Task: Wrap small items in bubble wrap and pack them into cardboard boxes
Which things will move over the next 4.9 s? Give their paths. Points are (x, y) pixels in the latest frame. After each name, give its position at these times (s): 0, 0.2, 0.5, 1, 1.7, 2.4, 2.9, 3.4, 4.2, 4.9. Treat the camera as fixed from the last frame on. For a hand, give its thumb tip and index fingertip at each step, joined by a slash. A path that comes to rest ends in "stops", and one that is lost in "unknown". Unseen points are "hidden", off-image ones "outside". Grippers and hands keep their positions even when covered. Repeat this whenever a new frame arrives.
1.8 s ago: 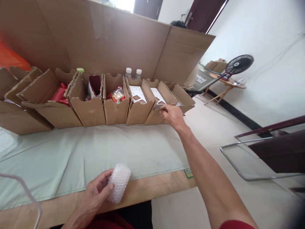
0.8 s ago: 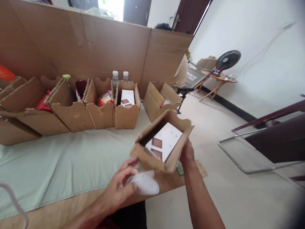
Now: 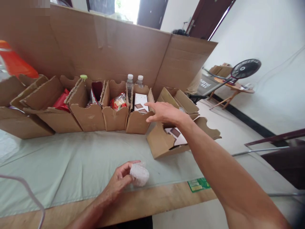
bubble wrap roll: (139, 174) (137, 178) (135, 178) (159, 161) (146, 160) (129, 172) (121, 186) (175, 112) hidden (142, 138)
cardboard box holding a white carton: (179, 139) (179, 139) (179, 139) (180, 138) (171, 135) (171, 136) (171, 136) (171, 136) (171, 136) (168, 141)
left hand: (136, 176)/(138, 173) (135, 176)/(134, 177) (133, 178)/(133, 178) (153, 163)/(156, 159) (142, 164)/(146, 157) (122, 176)/(124, 171) (115, 196)/(121, 190) (149, 139)/(156, 125) (150, 136)/(153, 133) unknown
right hand: (148, 120)/(144, 107) (147, 115)/(141, 107) (153, 110)/(150, 93) (217, 137)/(196, 138) (163, 120)/(161, 127) (145, 176)/(143, 152) (126, 191)/(125, 183) (183, 115)/(183, 112) (154, 125)/(154, 125) (175, 156)/(177, 149)

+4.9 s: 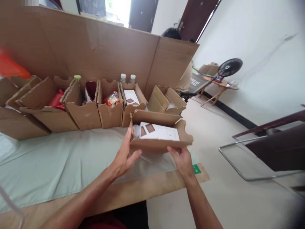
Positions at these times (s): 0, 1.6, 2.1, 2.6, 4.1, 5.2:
cardboard box holding a white carton: (160, 132) (154, 141) (156, 129) (157, 124) (150, 99) (150, 99)
cardboard box holding a white carton: (133, 103) (133, 103) (133, 103) (133, 103) (135, 126) (163, 135)

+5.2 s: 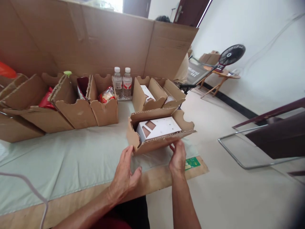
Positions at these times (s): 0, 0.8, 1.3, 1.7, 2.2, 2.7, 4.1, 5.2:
cardboard box holding a white carton: (160, 130) (160, 118) stops
bubble wrap strip: hidden outside outside outside (57, 177) (84, 166) (100, 164) (95, 166)
left hand: (137, 166)/(134, 145) (103, 181)/(110, 167) (93, 196)/(100, 189) unknown
right hand: (180, 141)/(174, 137) (142, 162)/(143, 159) outside outside (81, 159)/(83, 160) (97, 165)/(93, 163) (125, 160)/(132, 148) (105, 173)/(117, 150)

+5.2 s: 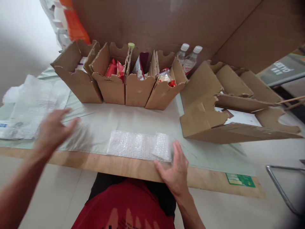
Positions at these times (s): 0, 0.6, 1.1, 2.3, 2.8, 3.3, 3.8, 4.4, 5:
bubble wrap strip: (140, 146) (146, 144) (142, 142) (148, 160) (148, 161) (149, 139) (149, 141) (146, 142) (146, 146)
left hand: (77, 119)/(79, 116) (116, 135)/(114, 130) (137, 147)/(140, 135) (125, 128)/(125, 125) (125, 165)/(145, 160) (138, 153)/(140, 138) (142, 171)/(147, 161) (141, 160)/(142, 152) (143, 162)/(144, 150)
right hand: (156, 157)/(172, 141) (186, 156)/(188, 150) (144, 142)/(140, 133) (174, 178)/(176, 163) (164, 192)/(157, 188) (169, 169)/(164, 162) (159, 169)/(153, 166) (156, 166)/(151, 161) (157, 164)/(152, 157)

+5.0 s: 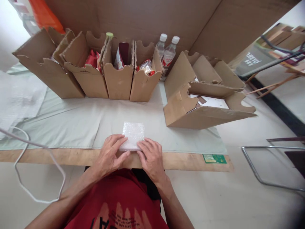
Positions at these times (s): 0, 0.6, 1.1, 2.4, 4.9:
cardboard box holding a white carton: (206, 107) (206, 107) (206, 107) (206, 107) (168, 113)
bubble wrap strip: (132, 136) (136, 136) (150, 156) (208, 93) (149, 120)
left hand: (127, 149)/(127, 139) (122, 145)/(123, 139) (140, 158)/(144, 141) (188, 112)/(199, 101) unknown
right hand: (140, 150)/(136, 145) (140, 142)/(139, 135) (147, 165)/(149, 142) (217, 87)/(219, 91) (203, 112)/(196, 103)

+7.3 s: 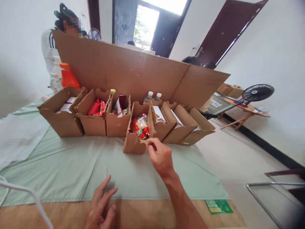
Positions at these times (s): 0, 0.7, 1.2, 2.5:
cardboard box holding a red and gold snack bag: (138, 128) (129, 163) (169, 144) (155, 141)
left hand: (110, 200)/(117, 190) (111, 222)/(105, 196) (143, 162)/(141, 146) (87, 196)/(94, 183)
right hand: (149, 143)/(145, 142) (159, 146)/(147, 145) (184, 158)/(181, 152) outside/(81, 228)

